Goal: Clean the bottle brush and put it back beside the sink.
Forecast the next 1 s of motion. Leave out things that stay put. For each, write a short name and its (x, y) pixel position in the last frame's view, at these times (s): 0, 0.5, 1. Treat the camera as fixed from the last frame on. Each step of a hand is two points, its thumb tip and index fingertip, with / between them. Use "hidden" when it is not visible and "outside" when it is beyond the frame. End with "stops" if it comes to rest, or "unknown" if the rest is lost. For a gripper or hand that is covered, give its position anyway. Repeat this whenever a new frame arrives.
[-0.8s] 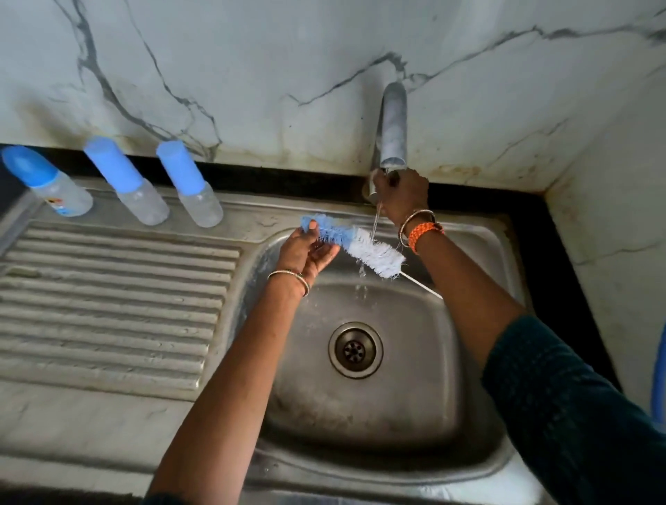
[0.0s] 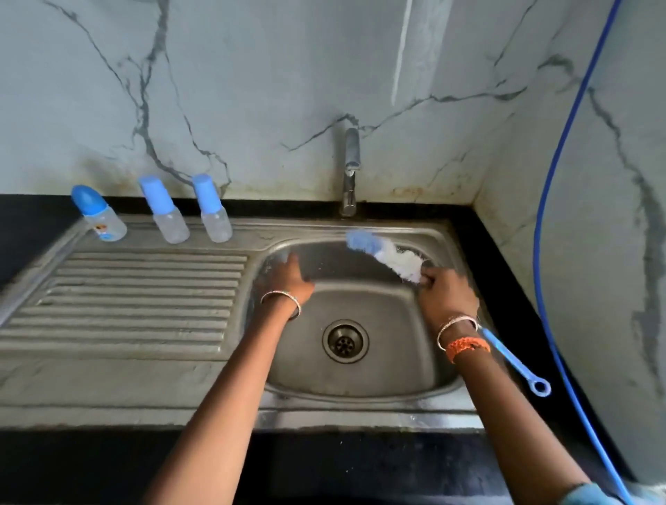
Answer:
blue and white bottle brush: (410, 267) (380, 280) (331, 239)
left hand: (310, 278)/(294, 247) (345, 296)/(350, 248) (275, 239)/(281, 233)
right hand: (425, 285)/(422, 276) (398, 294)/(391, 296) (391, 250)/(389, 253)

